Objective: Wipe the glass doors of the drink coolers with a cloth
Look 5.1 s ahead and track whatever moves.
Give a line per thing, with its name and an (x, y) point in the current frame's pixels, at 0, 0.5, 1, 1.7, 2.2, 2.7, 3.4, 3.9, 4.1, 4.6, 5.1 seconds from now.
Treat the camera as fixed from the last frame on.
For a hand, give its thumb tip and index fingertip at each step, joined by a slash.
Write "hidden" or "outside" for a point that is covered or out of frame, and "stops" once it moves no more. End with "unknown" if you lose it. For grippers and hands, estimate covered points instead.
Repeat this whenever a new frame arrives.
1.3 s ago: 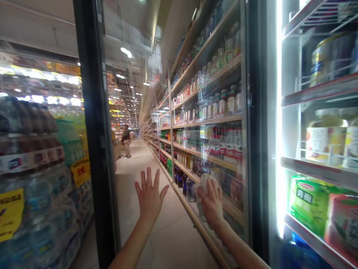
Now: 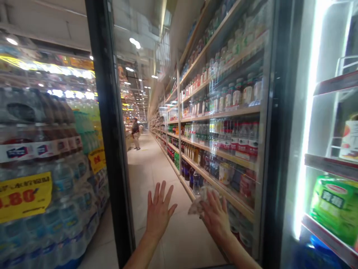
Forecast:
white cleaning cloth: (201, 200) (236, 126) (195, 118) (197, 79) (196, 104) (187, 102) (211, 93) (211, 102) (153, 76) (207, 103) (228, 107)
left hand: (171, 201)/(172, 187) (161, 161)/(154, 148) (157, 125)/(146, 112) unknown
right hand: (206, 207)/(199, 199) (226, 141)/(228, 132) (205, 122)/(200, 114) (197, 91)/(194, 83) (206, 107)/(200, 100) (186, 119)/(179, 108) (232, 111)/(233, 100) (232, 112)/(233, 100) (231, 111)/(233, 100) (233, 112)/(233, 101) (241, 112)/(249, 96)

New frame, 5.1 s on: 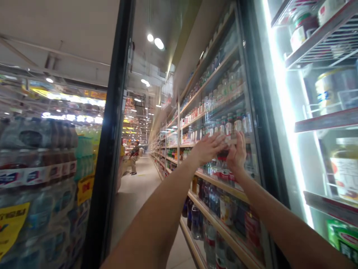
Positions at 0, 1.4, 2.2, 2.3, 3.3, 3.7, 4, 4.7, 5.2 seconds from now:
white cleaning cloth: (220, 140) (171, 168) (135, 152) (145, 161) (174, 160) (236, 134) (232, 129) (239, 187) (211, 203)
left hand: (214, 147)/(225, 142) (162, 170)/(173, 164) (144, 173)/(148, 160) (148, 183)/(156, 173) (173, 176)/(168, 157) (170, 190)/(161, 169) (170, 191)/(161, 170) (168, 190)/(162, 172) (162, 218)/(163, 200)
right hand: (232, 144)/(237, 131) (225, 146)/(224, 135) (226, 146)/(225, 135) (226, 146)/(225, 135) (166, 180)/(161, 167) (228, 141)/(231, 135) (226, 137)/(227, 128) (238, 192)/(235, 179) (212, 202)/(205, 195)

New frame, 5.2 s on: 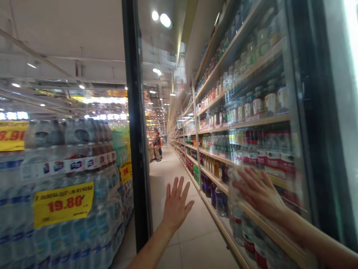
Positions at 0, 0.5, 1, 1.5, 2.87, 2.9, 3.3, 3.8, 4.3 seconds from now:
white cleaning cloth: (238, 185) (254, 146) (274, 199) (223, 202) (202, 158) (205, 156) (211, 159) (178, 149) (162, 196)
left hand: (190, 195)/(189, 180) (187, 198)/(188, 185) (189, 200)/(189, 186) (188, 207)/(190, 193) (173, 185)/(172, 171) (173, 185)/(172, 171) (174, 185)/(173, 172) (166, 207)/(170, 193) (144, 201)/(146, 186)
right hand: (240, 184)/(231, 176) (249, 166)/(248, 157) (274, 203)/(268, 188) (227, 203)/(216, 196) (211, 154)/(203, 148) (212, 159)/(203, 154) (215, 165)/(206, 160) (182, 163)/(175, 154) (163, 193)/(155, 190)

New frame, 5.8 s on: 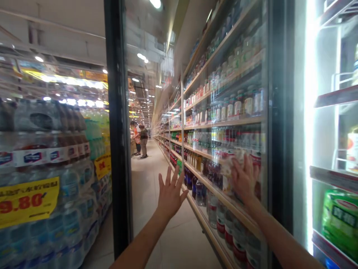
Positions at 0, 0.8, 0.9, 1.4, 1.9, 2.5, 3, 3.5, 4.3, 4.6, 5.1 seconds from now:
white cleaning cloth: (233, 164) (247, 183) (231, 183) (222, 184) (244, 144) (219, 141) (205, 134) (183, 135) (199, 124) (188, 138) (176, 173)
left hand: (185, 187)/(185, 171) (184, 186)/(184, 171) (185, 187)/(184, 172) (181, 188)/(182, 174) (175, 167)/(172, 152) (175, 167)/(173, 152) (174, 153)/(169, 137) (186, 145)/(182, 128) (195, 130)/(201, 121) (181, 138)/(183, 127) (174, 179)/(182, 174)
right hand: (234, 172)/(231, 163) (235, 192)/(237, 180) (227, 195)/(225, 182) (226, 186)/(221, 177) (234, 157)/(236, 146) (217, 145)/(215, 136) (206, 143)/(202, 133) (180, 151)/(173, 140) (214, 143)/(213, 131) (213, 144)/(212, 132) (213, 146)/(211, 135)

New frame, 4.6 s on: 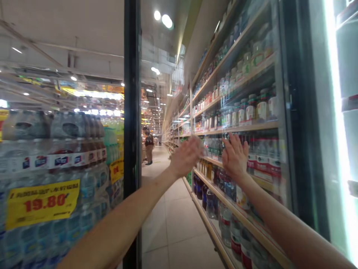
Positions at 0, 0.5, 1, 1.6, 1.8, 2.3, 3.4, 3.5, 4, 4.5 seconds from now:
white cleaning cloth: (196, 146) (184, 181) (169, 185) (187, 188) (205, 204) (227, 166) (256, 144) (252, 142) (231, 152) (192, 139)
left hand: (188, 145)/(190, 134) (181, 188)/(190, 183) (166, 200)/(173, 192) (184, 197)/(193, 190) (202, 207)/(210, 202) (229, 180)/(236, 174) (265, 160)/(270, 154) (256, 157)/(263, 151) (230, 159)/(238, 157) (192, 151)/(201, 145)
right hand: (222, 151)/(221, 139) (223, 153)/(220, 142) (211, 183)/(205, 170) (222, 196)/(216, 183) (232, 200)/(226, 186) (264, 202)/(261, 186) (295, 200)/(299, 183) (286, 193)/(291, 176) (263, 172)/(268, 156) (243, 166)/(243, 151)

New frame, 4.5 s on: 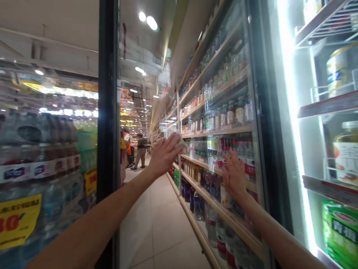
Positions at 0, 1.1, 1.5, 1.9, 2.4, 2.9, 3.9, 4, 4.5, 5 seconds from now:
white cleaning cloth: (176, 143) (171, 151) (188, 142) (201, 118) (209, 93) (175, 78) (187, 44) (157, 60) (182, 36) (201, 27)
left hand: (176, 156)/(184, 150) (169, 156)/(177, 149) (182, 144)/(190, 135) (154, 137)/(148, 120) (152, 123)/(146, 111) (151, 91)/(141, 81) (152, 69)/(143, 52) (150, 68)/(143, 51) (146, 62)/(140, 42) (148, 67)/(144, 49)
right hand: (224, 168)/(224, 154) (211, 162)/(209, 150) (197, 155)/(194, 140) (204, 123)/(202, 115) (198, 103)/(201, 94) (177, 85)/(176, 75) (177, 56)/(180, 50) (162, 64)/(161, 57) (179, 46)/(178, 38) (191, 43)/(192, 37)

